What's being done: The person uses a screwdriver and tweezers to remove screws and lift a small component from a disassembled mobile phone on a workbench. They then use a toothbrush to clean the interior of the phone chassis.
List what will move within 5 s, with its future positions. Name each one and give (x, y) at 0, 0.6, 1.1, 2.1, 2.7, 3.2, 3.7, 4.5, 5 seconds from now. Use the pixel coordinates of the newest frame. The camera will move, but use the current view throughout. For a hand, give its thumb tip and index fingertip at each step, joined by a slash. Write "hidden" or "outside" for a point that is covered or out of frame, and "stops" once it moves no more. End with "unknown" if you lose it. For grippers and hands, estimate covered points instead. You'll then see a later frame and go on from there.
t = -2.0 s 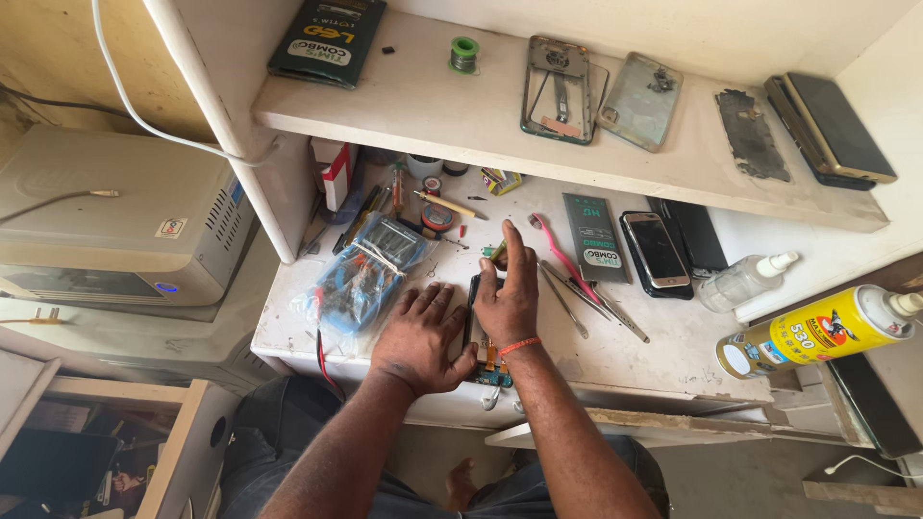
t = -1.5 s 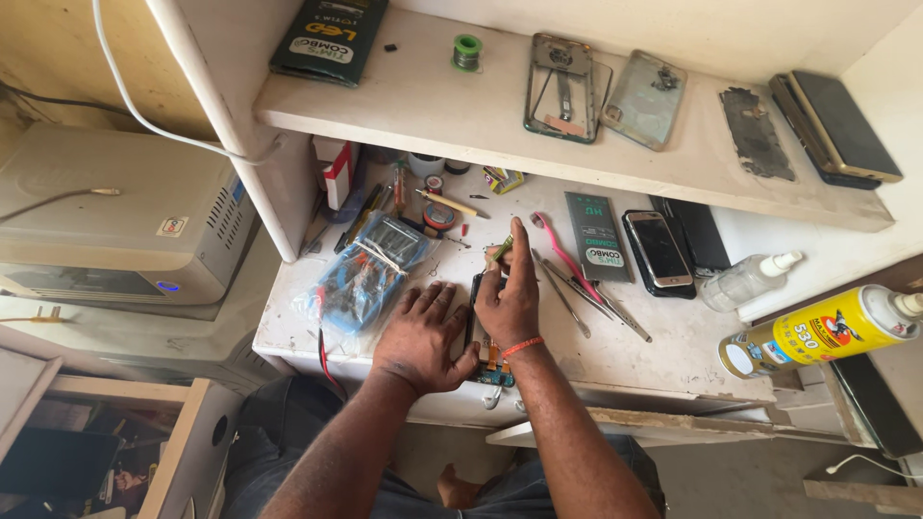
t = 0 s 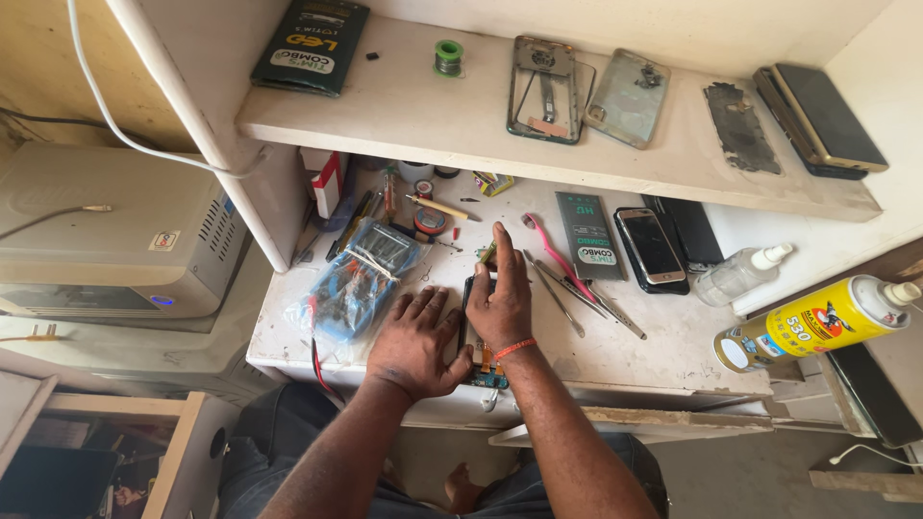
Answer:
right hand: (479, 266)/(499, 223) (465, 269)/(489, 229) (469, 268)/(485, 229) (490, 268)/(518, 224) (496, 259)/(526, 225) (499, 252)/(513, 216) (485, 250)/(491, 219) (487, 253)/(481, 217) (474, 259)/(475, 219)

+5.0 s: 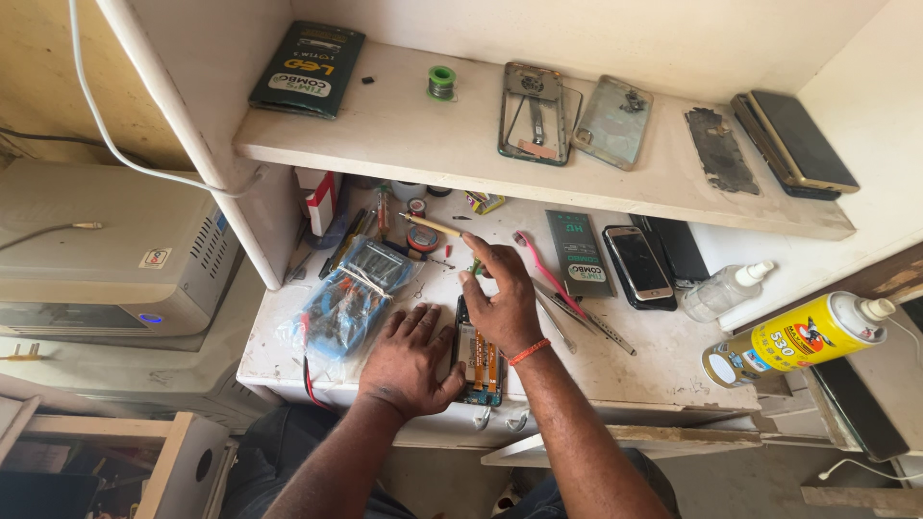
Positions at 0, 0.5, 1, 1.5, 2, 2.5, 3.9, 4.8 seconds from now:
yellow-green precision screwdriver: (476, 268) (475, 268) (481, 267) (478, 269) (482, 270) (486, 273) (530, 311) (534, 311)
left hand: (459, 368)/(447, 324) (458, 367)/(447, 324) (458, 368)/(446, 323) (459, 368)/(447, 325) (458, 367)/(447, 324) (458, 368)/(446, 324) (452, 359)/(440, 322) (441, 348)/(418, 353)
right hand: (466, 276)/(467, 236) (475, 271)/(469, 235) (472, 272)/(473, 237) (478, 273)/(472, 232) (486, 272)/(489, 234) (486, 272)/(496, 236) (526, 321)/(533, 313) (523, 321)/(530, 312)

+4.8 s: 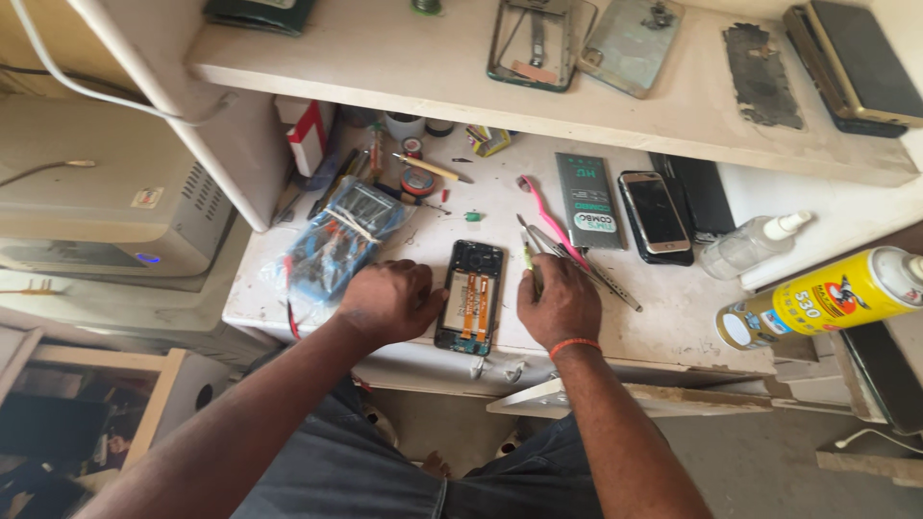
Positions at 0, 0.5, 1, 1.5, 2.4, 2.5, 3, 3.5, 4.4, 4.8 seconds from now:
opened phone chassis with orange flex cables: (470, 297) (470, 297) (478, 303) (506, 307) (488, 271) (491, 270) (495, 269) (496, 264) (528, 253) (531, 257)
left hand: (441, 297)/(418, 302) (439, 289)/(423, 291) (431, 278)/(426, 270) (430, 279)/(436, 242) (432, 281)/(441, 235) stops
right hand: (528, 273)/(536, 264) (530, 329)/(532, 336) (482, 345)/(484, 355) (535, 328)/(550, 336) (528, 298)/(527, 287) (534, 296)/(527, 287) (539, 298)/(526, 288) (541, 289)/(529, 281) (558, 275)/(567, 266) (557, 286)/(579, 273)

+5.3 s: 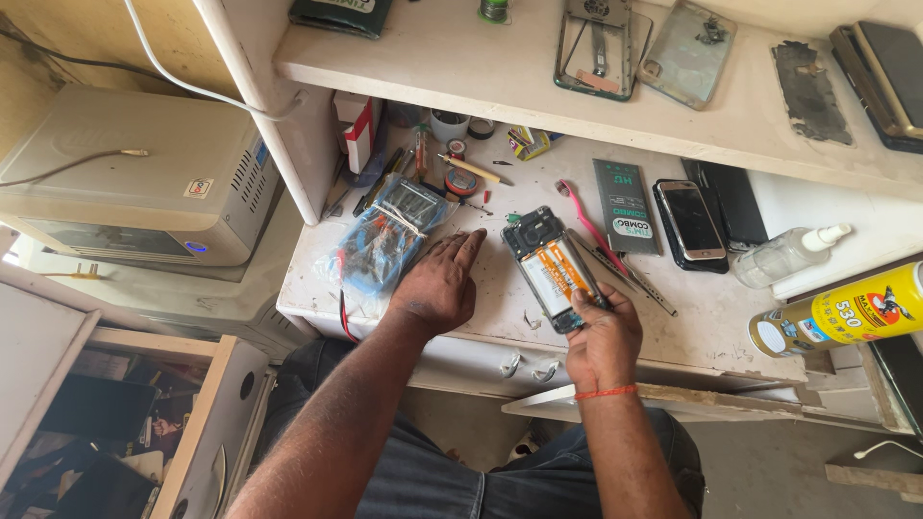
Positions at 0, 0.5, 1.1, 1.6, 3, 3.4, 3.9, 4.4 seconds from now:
opened phone chassis with orange flex cables: (554, 268) (587, 281) (534, 309) (539, 296) (537, 288) stops
small black motherboard cover: (532, 231) (532, 231) (532, 231) (532, 231) (532, 231) (531, 253) (548, 240) (478, 265)
left hand: (463, 280)/(474, 229) (465, 280)/(476, 235) (467, 280)/(476, 236) (480, 283)/(479, 247) (479, 287)/(474, 244) (481, 286)/(475, 243) (480, 286)/(476, 237) (463, 281)/(468, 223)
right hand: (580, 296)/(598, 283) (601, 303)/(623, 306) (554, 330)/(566, 320) (526, 330)/(575, 300) (541, 250)/(539, 237) (550, 243)/(548, 233) (568, 243)/(571, 232) (488, 277)/(489, 264)

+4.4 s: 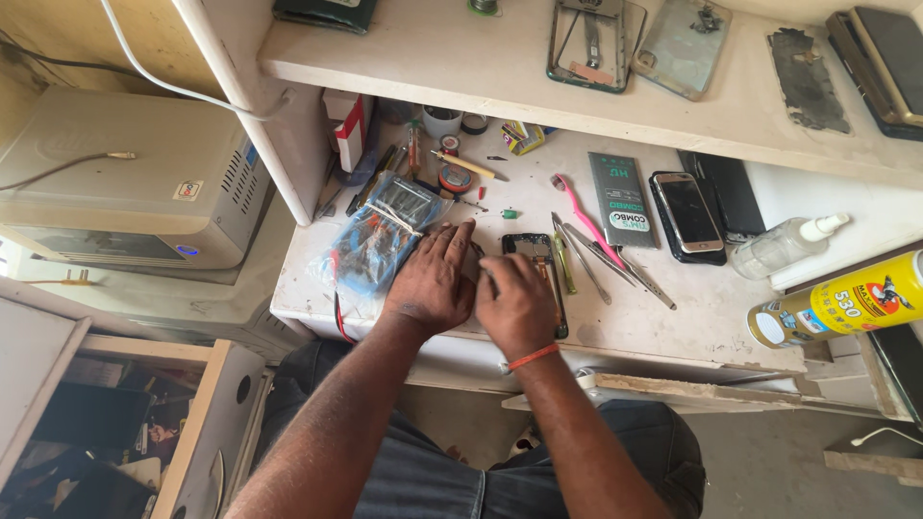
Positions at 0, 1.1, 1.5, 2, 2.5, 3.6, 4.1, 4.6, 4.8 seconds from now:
right hand: (485, 273)/(486, 260) (545, 262)/(543, 256) (543, 259)/(540, 253) (546, 252)/(539, 247) (543, 254)/(532, 254) stops

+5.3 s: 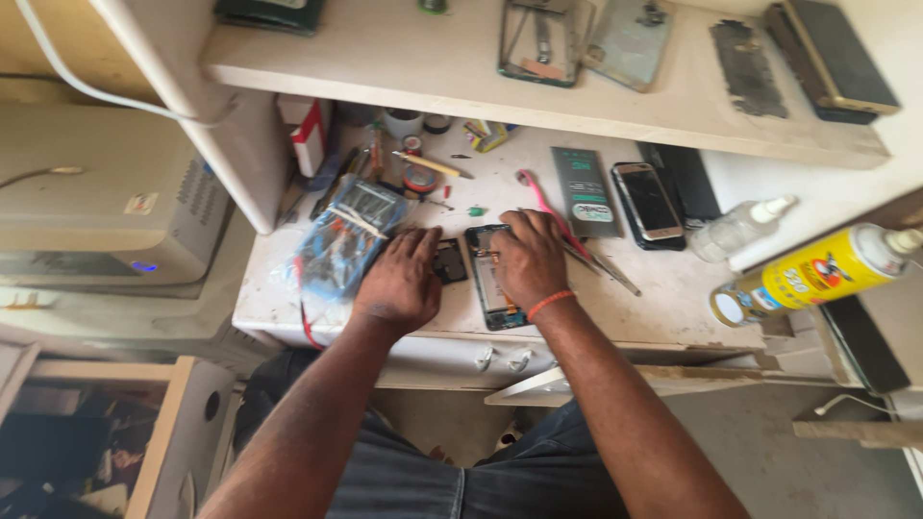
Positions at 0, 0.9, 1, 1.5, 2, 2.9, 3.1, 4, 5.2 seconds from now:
right hand: (498, 245)/(494, 244) (499, 248)/(491, 240) (502, 246)/(492, 235) (501, 246)/(490, 243) (495, 241)/(490, 240) (507, 245)/(497, 243) (509, 247)/(497, 241) (491, 250)/(481, 246) (495, 244)/(480, 225)

